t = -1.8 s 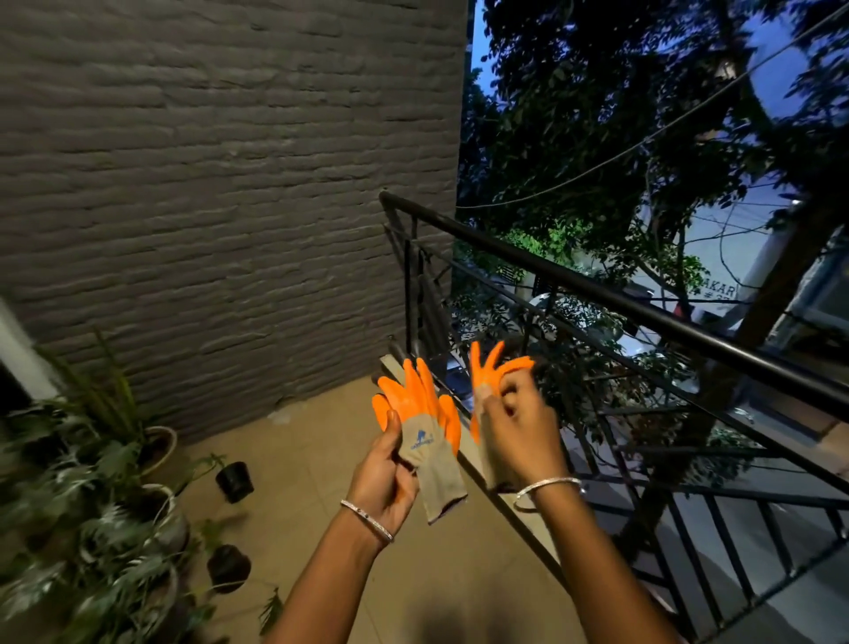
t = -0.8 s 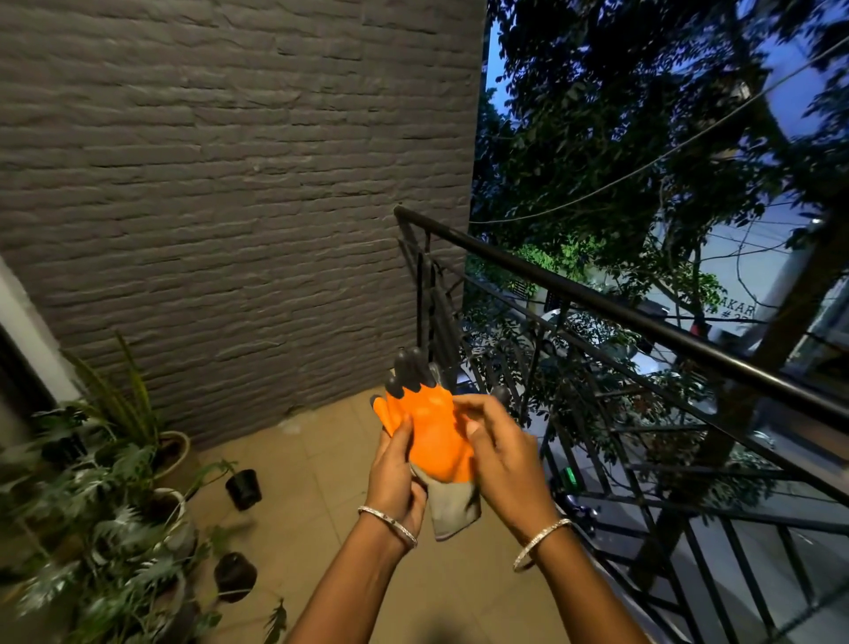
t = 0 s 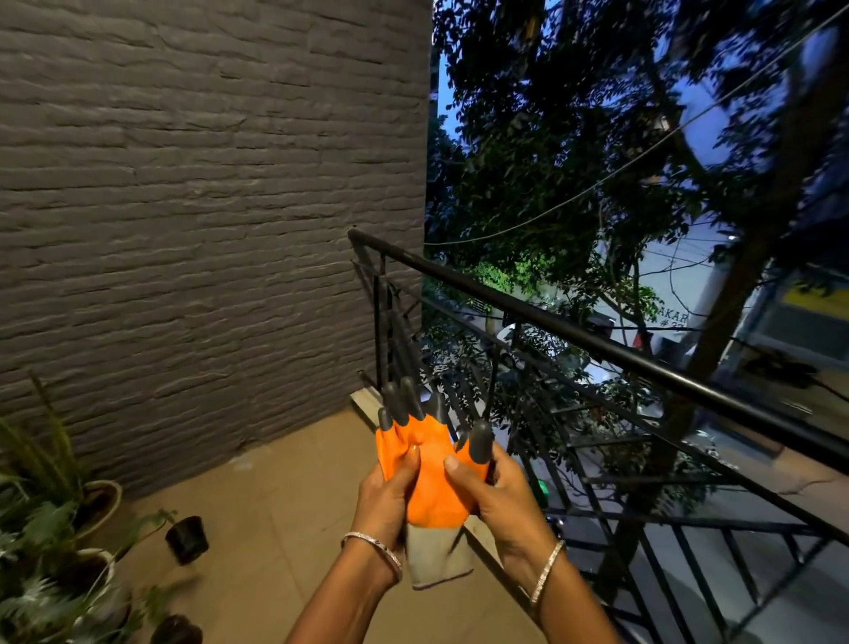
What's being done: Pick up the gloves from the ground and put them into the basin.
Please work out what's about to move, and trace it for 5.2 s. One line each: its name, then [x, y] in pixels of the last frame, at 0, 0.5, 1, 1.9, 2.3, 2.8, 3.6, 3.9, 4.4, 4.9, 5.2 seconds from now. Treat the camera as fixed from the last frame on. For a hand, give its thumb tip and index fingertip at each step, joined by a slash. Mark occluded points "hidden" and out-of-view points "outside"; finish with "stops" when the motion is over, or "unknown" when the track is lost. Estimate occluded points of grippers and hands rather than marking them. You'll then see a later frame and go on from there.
pair of orange work gloves: [432, 478] [469, 468] [472, 486] [454, 470] [449, 454] [424, 477] [435, 458] [454, 454] [463, 441] [445, 431] [438, 465]
left hand: [420, 450]/[423, 444] [449, 445]/[451, 427] [469, 454]/[467, 433] [433, 459]/[449, 435] [424, 427]/[437, 415] [399, 400]/[457, 451] [416, 446]/[409, 427] [444, 462]/[416, 410] [453, 452]/[440, 416] [442, 441]/[403, 396] [431, 450]/[437, 451]
right hand: [446, 466]/[452, 446] [493, 461]/[489, 443] [489, 462]/[490, 444] [477, 460]/[476, 411] [482, 439]/[473, 420] [464, 478]/[446, 465] [434, 466]/[435, 456] [461, 452]/[465, 455] [488, 426]/[495, 418] [453, 459]/[470, 424] [455, 486]/[457, 436]

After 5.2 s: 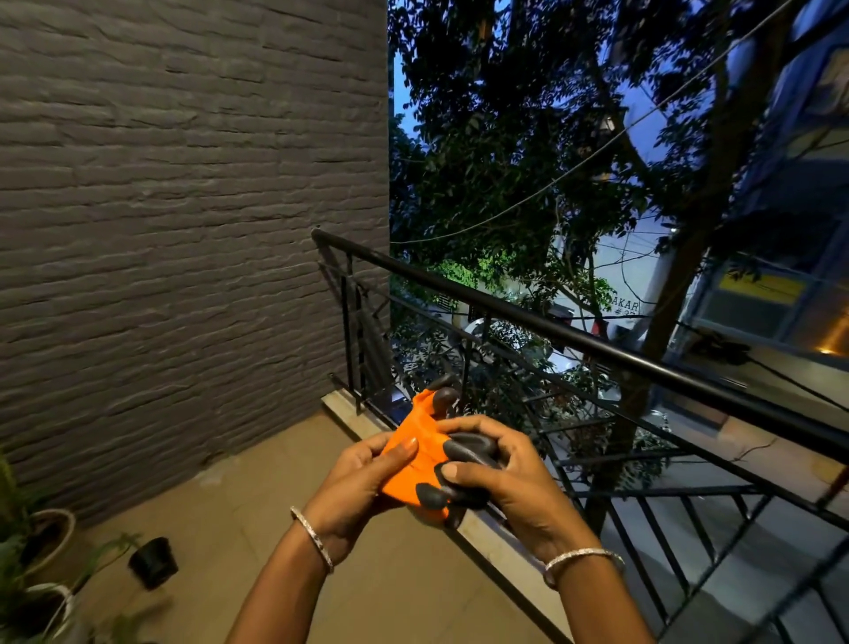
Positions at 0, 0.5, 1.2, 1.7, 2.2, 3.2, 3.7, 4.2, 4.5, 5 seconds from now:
pair of orange work gloves: [427, 458] [370, 447] [366, 483] [426, 527] [538, 570] outside outside outside outside outside
left hand: [419, 444]/[424, 445] [363, 455]/[366, 443] [335, 472]/[328, 438] [425, 535]/[422, 509] [534, 571]/[531, 544] outside outside outside outside outside
right hand: [446, 476]/[444, 429] [371, 471]/[385, 437] [376, 496]/[390, 464] [428, 547]/[442, 498] [580, 561]/[607, 522] outside outside outside outside outside

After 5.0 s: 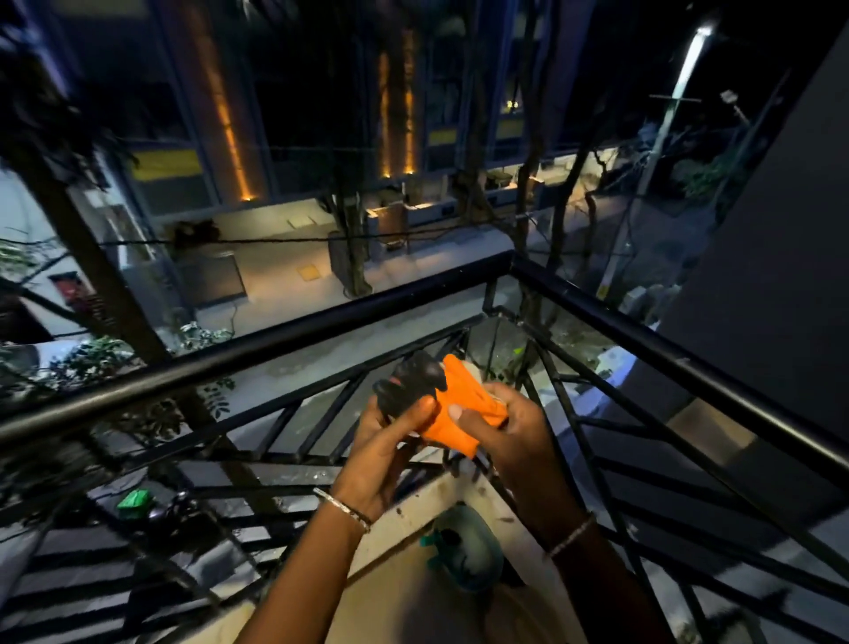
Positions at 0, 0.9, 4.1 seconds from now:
pair of orange work gloves: [444, 401] [437, 457] [462, 552]
left hand: [435, 406]/[424, 383] [428, 441]/[401, 446] [414, 609]/[422, 596]
right hand: [458, 405]/[463, 407] [454, 459]/[462, 428] [485, 635]/[477, 622]

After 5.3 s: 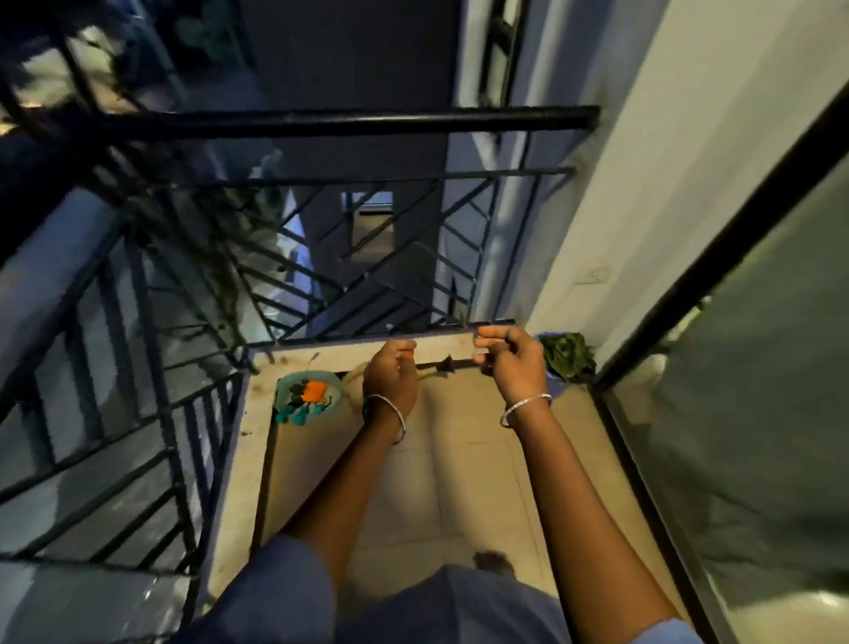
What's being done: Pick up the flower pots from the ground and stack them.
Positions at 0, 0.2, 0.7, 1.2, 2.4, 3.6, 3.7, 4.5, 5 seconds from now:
left hand: [404, 357]/[414, 348] [454, 383]/[466, 376] [652, 551]/[668, 548] outside unknown
right hand: [500, 350]/[480, 338] [543, 406]/[528, 389] outside/[766, 634] outside unknown

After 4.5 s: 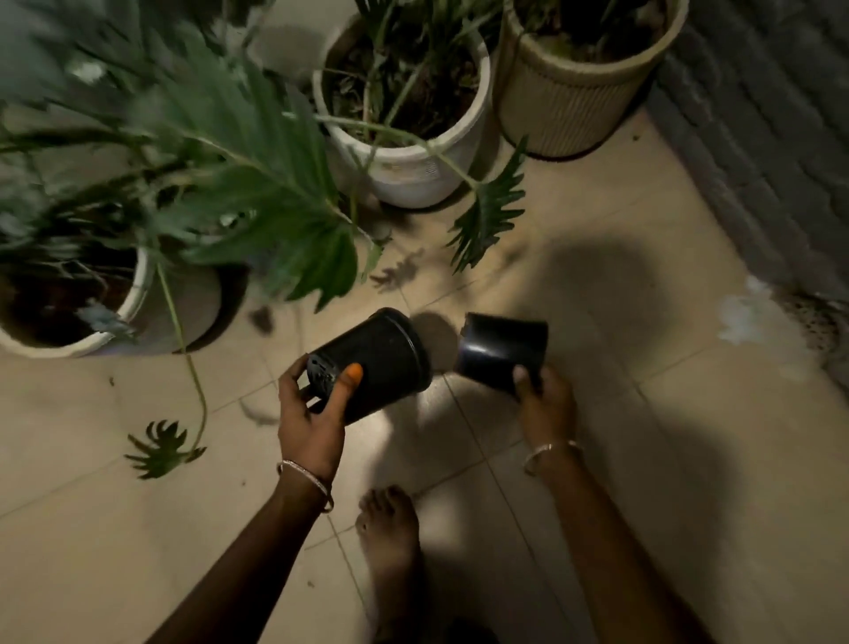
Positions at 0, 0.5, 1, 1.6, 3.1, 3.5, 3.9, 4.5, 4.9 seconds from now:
small black plastic flower pot: [503, 352] outside hidden hidden hidden hidden hidden hidden hidden

